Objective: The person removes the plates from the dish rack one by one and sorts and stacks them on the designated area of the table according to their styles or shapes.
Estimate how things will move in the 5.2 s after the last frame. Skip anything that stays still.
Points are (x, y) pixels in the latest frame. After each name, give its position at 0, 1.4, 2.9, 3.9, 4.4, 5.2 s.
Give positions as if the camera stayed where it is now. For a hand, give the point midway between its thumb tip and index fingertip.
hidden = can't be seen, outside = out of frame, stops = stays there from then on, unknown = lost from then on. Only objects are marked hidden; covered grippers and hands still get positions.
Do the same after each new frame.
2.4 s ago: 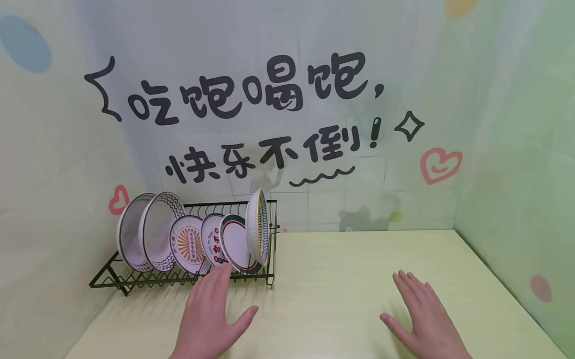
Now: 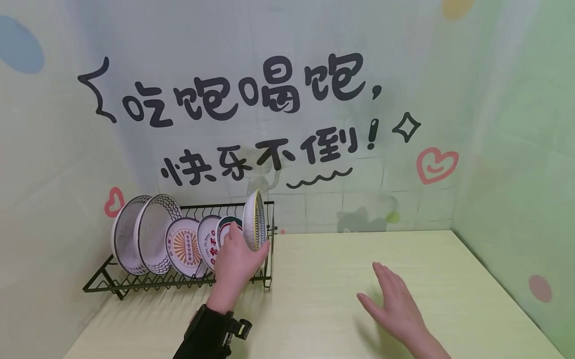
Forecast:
yellow-rimmed plate with blue radial stripes: (254, 223) (255, 223) (248, 218) (284, 232) (301, 245) (312, 260)
left hand: (251, 232) (247, 236) (227, 234) (257, 245) (270, 253) (279, 264)

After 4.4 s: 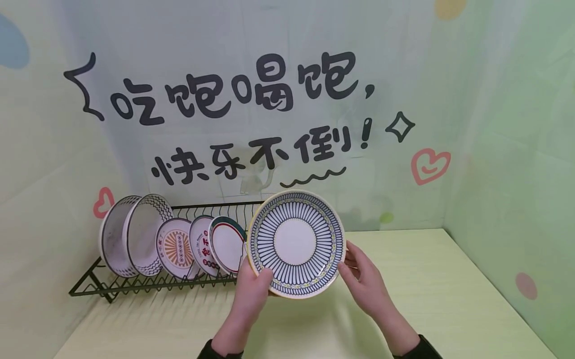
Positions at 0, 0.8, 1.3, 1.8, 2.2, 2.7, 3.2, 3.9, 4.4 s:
yellow-rimmed plate with blue radial stripes: (296, 243) (306, 258) (310, 263) (313, 265) (318, 266) (330, 265) (344, 266) (367, 266) (384, 263)
left hand: (264, 252) (273, 263) (277, 267) (281, 269) (283, 264) (278, 262) (270, 262) (243, 259) (230, 258)
right hand: (335, 249) (343, 253) (344, 258) (347, 260) (352, 258) (364, 259) (377, 262) (399, 266) (416, 268)

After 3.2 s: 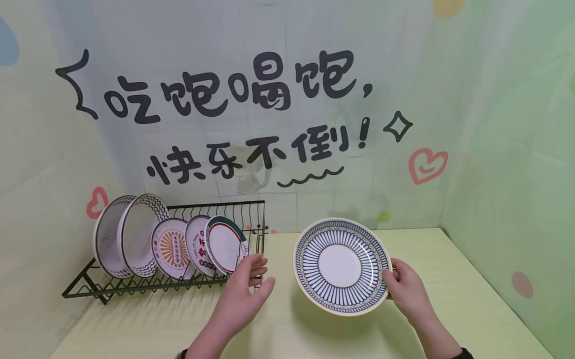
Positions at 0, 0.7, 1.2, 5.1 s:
yellow-rimmed plate with blue radial stripes: (341, 266) (364, 266) (382, 263) hidden
left hand: (267, 263) (240, 259) (227, 258) (142, 244)
right hand: (374, 262) (397, 266) (414, 268) unknown

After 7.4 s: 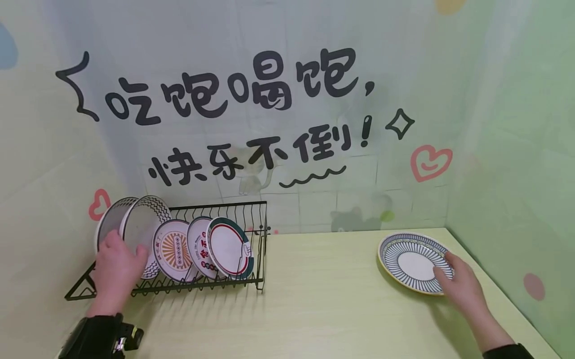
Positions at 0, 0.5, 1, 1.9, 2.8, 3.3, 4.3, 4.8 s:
white plate with black wavy border: (146, 236) (146, 236) (145, 236) (147, 236) (144, 236) (139, 227) (131, 199) (152, 201)
left hand: (133, 240) (128, 248) (126, 252) (130, 251) (125, 252) (114, 242) (96, 221) (118, 221)
right hand: (432, 256) (423, 257) (412, 258) (397, 259) (385, 259) (385, 259) (375, 252) (370, 249)

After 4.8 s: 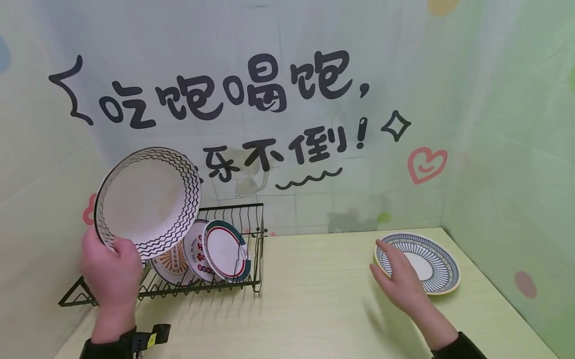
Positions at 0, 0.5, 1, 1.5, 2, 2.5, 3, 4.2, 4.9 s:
white plate with black wavy border: (147, 204) (172, 210) (206, 220) (231, 228) (253, 236) (273, 247) (291, 260) (305, 269) (312, 270)
left hand: (113, 226) (141, 236) (176, 245) (199, 254) (220, 254) (238, 258) (252, 266) (265, 268) (265, 259)
right hand: (366, 249) (364, 249) (359, 250) (353, 252) (346, 253) (342, 254) (336, 255) (339, 266) (346, 262)

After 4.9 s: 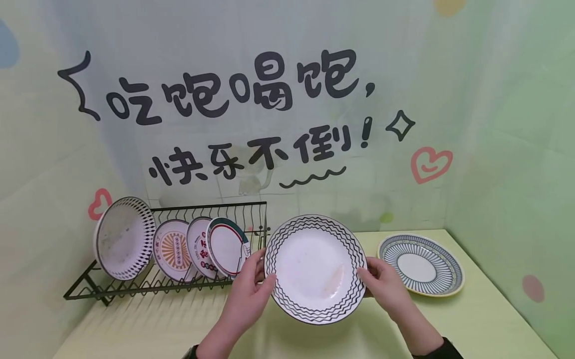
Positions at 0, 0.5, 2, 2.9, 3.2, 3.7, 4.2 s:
white plate with black wavy border: (315, 269) (325, 268) (370, 266) (399, 264) (409, 263) (419, 264) (427, 265)
left hand: (269, 257) (261, 260) (231, 267) (205, 264) (200, 263) (188, 261) (182, 261)
right hand: (349, 262) (358, 262) (401, 268) (431, 270) (439, 271) (451, 274) (456, 277)

